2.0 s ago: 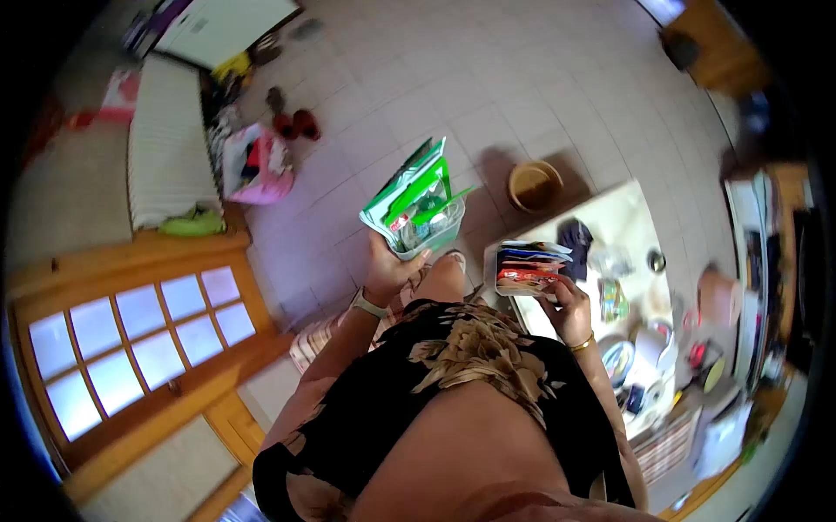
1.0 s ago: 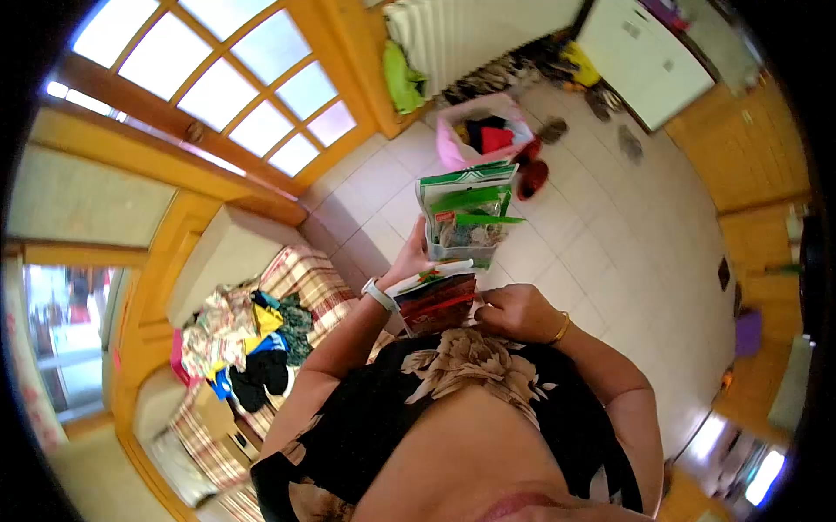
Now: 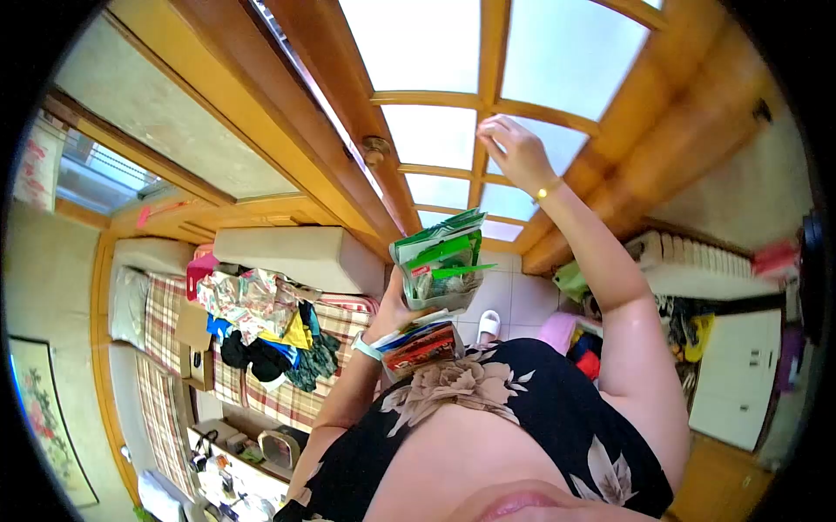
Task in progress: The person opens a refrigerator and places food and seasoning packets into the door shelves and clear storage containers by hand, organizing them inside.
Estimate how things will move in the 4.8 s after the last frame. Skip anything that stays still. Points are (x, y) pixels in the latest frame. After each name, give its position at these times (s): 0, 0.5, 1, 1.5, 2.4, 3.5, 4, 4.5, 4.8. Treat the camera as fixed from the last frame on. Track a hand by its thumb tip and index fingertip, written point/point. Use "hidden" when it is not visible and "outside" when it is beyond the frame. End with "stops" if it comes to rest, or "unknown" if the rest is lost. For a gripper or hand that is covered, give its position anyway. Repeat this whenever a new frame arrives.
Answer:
clear container of green packets: (440, 265) (417, 168) (413, 133) (417, 90) (391, 19) (292, 20) (233, 48) (191, 84) (166, 107)
clear container of red and blue packets: (419, 348) (407, 236) (404, 188) (421, 126) (388, 35) (299, 25) (240, 51) (202, 80) (177, 99)
wooden door with frosted glass panes: (486, 111) (495, 110) (513, 92) (543, 92) (626, 93) hidden hidden hidden hidden
left hand: (442, 311)/(421, 257) (421, 200)/(395, 163) (413, 163)/(392, 130) (423, 107)/(399, 92) (395, 29)/(382, 19) (298, 21)/(285, 27) (237, 47)/(228, 57) (198, 80)/(187, 92) (172, 100)/(164, 114)
right hand: (484, 138)/(485, 135) (431, 113)/(434, 110) (429, 75)/(428, 72) (452, 65)/(456, 65) (555, 69)/(560, 75) (325, 21)/(323, 22) (301, 58)/(302, 60) (223, 82)/(221, 84) (175, 119)/(171, 122)

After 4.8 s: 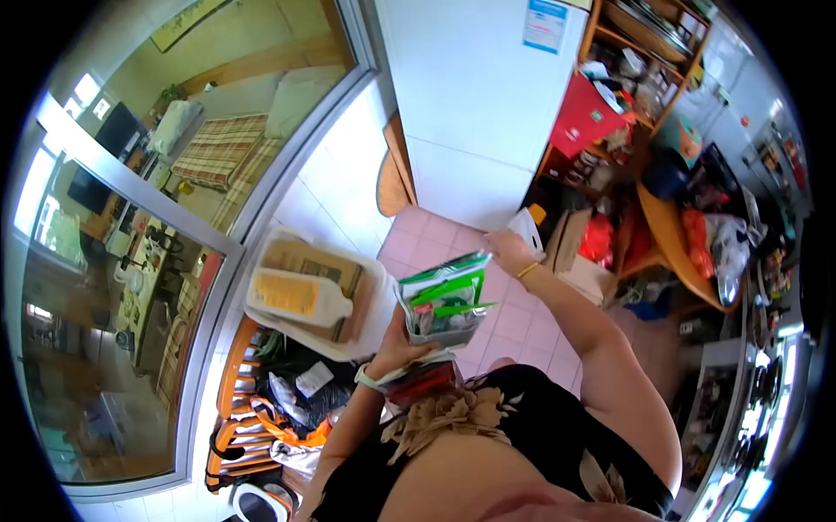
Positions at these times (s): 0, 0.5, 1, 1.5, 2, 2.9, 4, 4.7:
clear container of green packets: (445, 303) (377, 202) (374, 193) (379, 222) (404, 278) (568, 223) (572, 212) (598, 249)
clear container of red and blue packets: (419, 381) (398, 283) (416, 266) (403, 306) (402, 368) (533, 294) (510, 258) (484, 258)
white refrigerator door: (477, 78) (477, 78) (480, 57) (451, 72) (567, 159) (640, 200) (630, 167) (630, 167)
left hand: (442, 347)/(420, 294) (398, 254)/(365, 235) (401, 241)/(364, 235) (398, 274)/(365, 254) (409, 327)/(379, 290) (552, 267)/(532, 228) (538, 248)/(545, 207) (514, 242)/(525, 262)
right hand: (493, 262)/(492, 246) (406, 110)/(407, 109) (389, 69)/(390, 65) (381, 147)/(383, 143) (545, 301)/(542, 269) (644, 269)/(653, 257) (567, 264)/(576, 251) (599, 277)/(604, 277)

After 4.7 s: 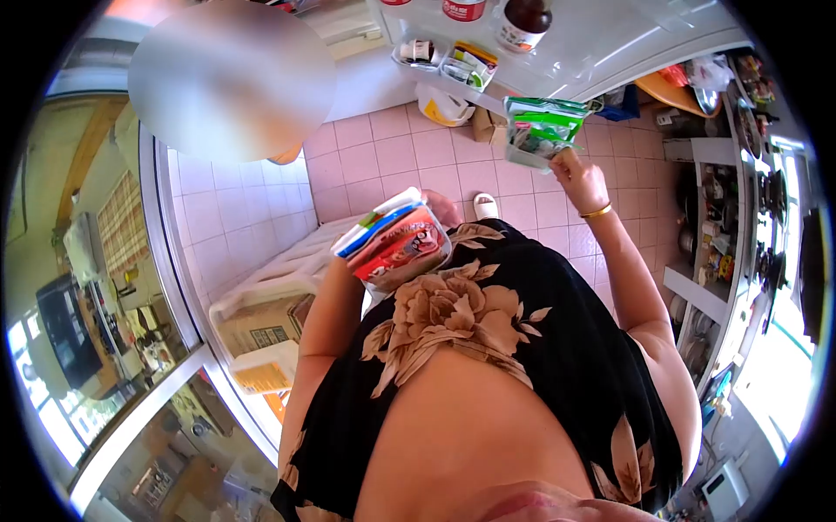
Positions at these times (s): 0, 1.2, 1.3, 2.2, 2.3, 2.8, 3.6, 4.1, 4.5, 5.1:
clear container of green packets: (541, 133) (529, 102) (529, 102) (520, 84) (521, 83) (532, 90) stops
clear container of red and blue packets: (395, 244) (363, 249) (362, 249) (361, 261) (361, 262) (380, 245) (502, 133) (596, 41) (594, 26) (590, 23)
left hand: (421, 200)/(448, 213) (387, 213)/(406, 223) (388, 217)/(405, 225) (377, 216)/(405, 240) (373, 214)/(403, 236) (391, 204)/(413, 222) (396, 190)/(414, 189) (412, 179)/(421, 176) (458, 103)/(456, 77) (532, 78)/(542, 45)
right hand: (554, 164)/(562, 162) (549, 127)/(554, 125) (550, 121)/(555, 118) (522, 113)/(522, 113) (523, 110)/(524, 106) (464, 204)/(448, 146) (521, 184)/(551, 108) (588, 68)/(630, 45) (591, 54)/(637, 34) (592, 49)/(638, 30)

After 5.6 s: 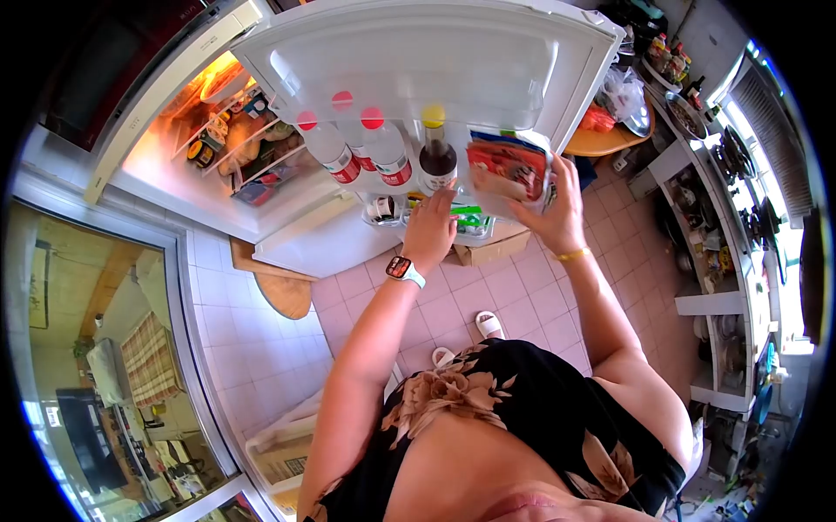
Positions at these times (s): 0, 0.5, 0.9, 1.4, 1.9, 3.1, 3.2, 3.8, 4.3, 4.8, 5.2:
clear container of red and blue packets: (507, 171) (521, 44) (457, 36) (463, 51) (463, 51) (458, 98) (457, 99) (461, 101) (495, 93) (392, 301) (367, 292)
left hand: (455, 222)/(454, 192) (455, 227)/(454, 195) (451, 232)/(451, 200) (450, 233)/(450, 202) (451, 233)/(450, 202) (448, 236)/(449, 201) (446, 233)/(450, 199) (449, 238)/(448, 197) (457, 241)/(451, 201) (403, 341)/(370, 280) (380, 315)/(351, 286)
right hand: (516, 204)/(547, 151) (534, 84)/(580, 25) (477, 77)/(522, 19) (483, 85)/(525, 27) (486, 82)/(527, 31) (484, 83)/(519, 32) (485, 82)/(518, 31) (480, 89)/(511, 34) (503, 120)/(565, 41) (417, 325)/(417, 277) (402, 261)/(397, 241)

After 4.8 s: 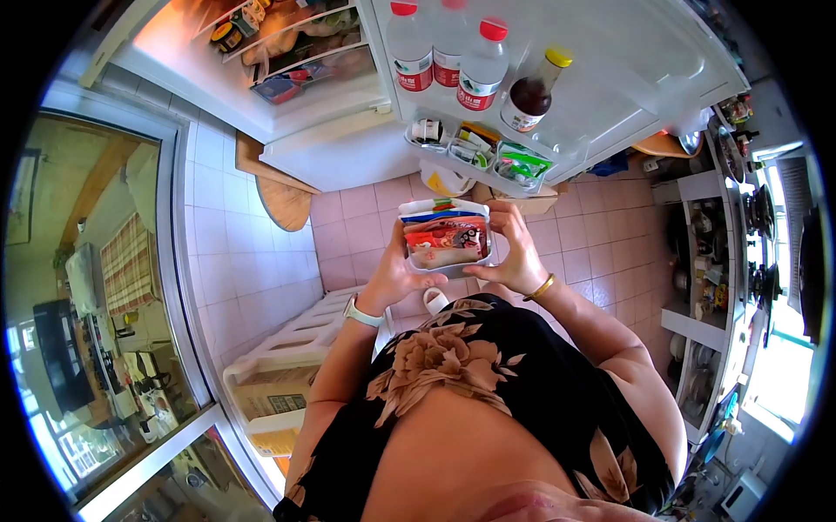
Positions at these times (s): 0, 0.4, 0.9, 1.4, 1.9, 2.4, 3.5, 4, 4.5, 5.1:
clear container of red and blue packets: (445, 236) (405, 220) (377, 191) (355, 183) (332, 176) (356, 172) (400, 179) (433, 140) (437, 143) (438, 133)
clear container with sauce cups and dark packet: (427, 134) (427, 134) (426, 134) (427, 133) (423, 157) outside outside stops
left hand: (450, 286)/(421, 207) (416, 248)/(387, 208) (394, 215)/(362, 182) (360, 210)/(341, 175) (338, 201)/(322, 168) (355, 200)/(343, 160) (388, 204)/(388, 155) (415, 146)/(421, 109) (424, 148)/(434, 122) (415, 145)/(426, 111)
right hand: (468, 270)/(484, 217) (453, 193)/(452, 170) (446, 148)/(445, 144) (450, 146)/(447, 142) (471, 196)/(474, 187) outside (441, 207)/(456, 151) (447, 158)/(466, 134) (449, 159)/(465, 142) (483, 173)/(481, 169)

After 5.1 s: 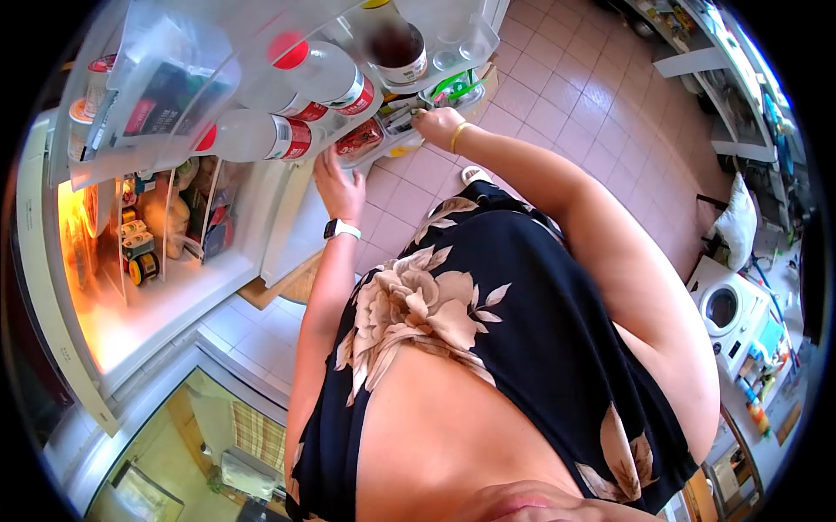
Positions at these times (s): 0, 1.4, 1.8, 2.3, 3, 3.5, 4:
clear container of red and blue packets: (359, 141) (356, 144) (351, 149) (335, 159) stops
clear container with sauce cups and dark packet: (157, 91) (157, 91) (157, 91) (157, 91) (133, 103) stops
clear container of yellow and white sachets: (402, 116) (400, 115) (395, 133) (368, 195) outside outside outside
left hand: (357, 172)/(332, 143) (396, 177)/(387, 143) (401, 178)/(386, 144) (404, 249)/(331, 185) (133, 152)/(76, 153) unknown
right hand: (427, 128)/(422, 126) (426, 116)/(420, 113) (443, 137)/(429, 130) (437, 194)/(422, 191) unknown

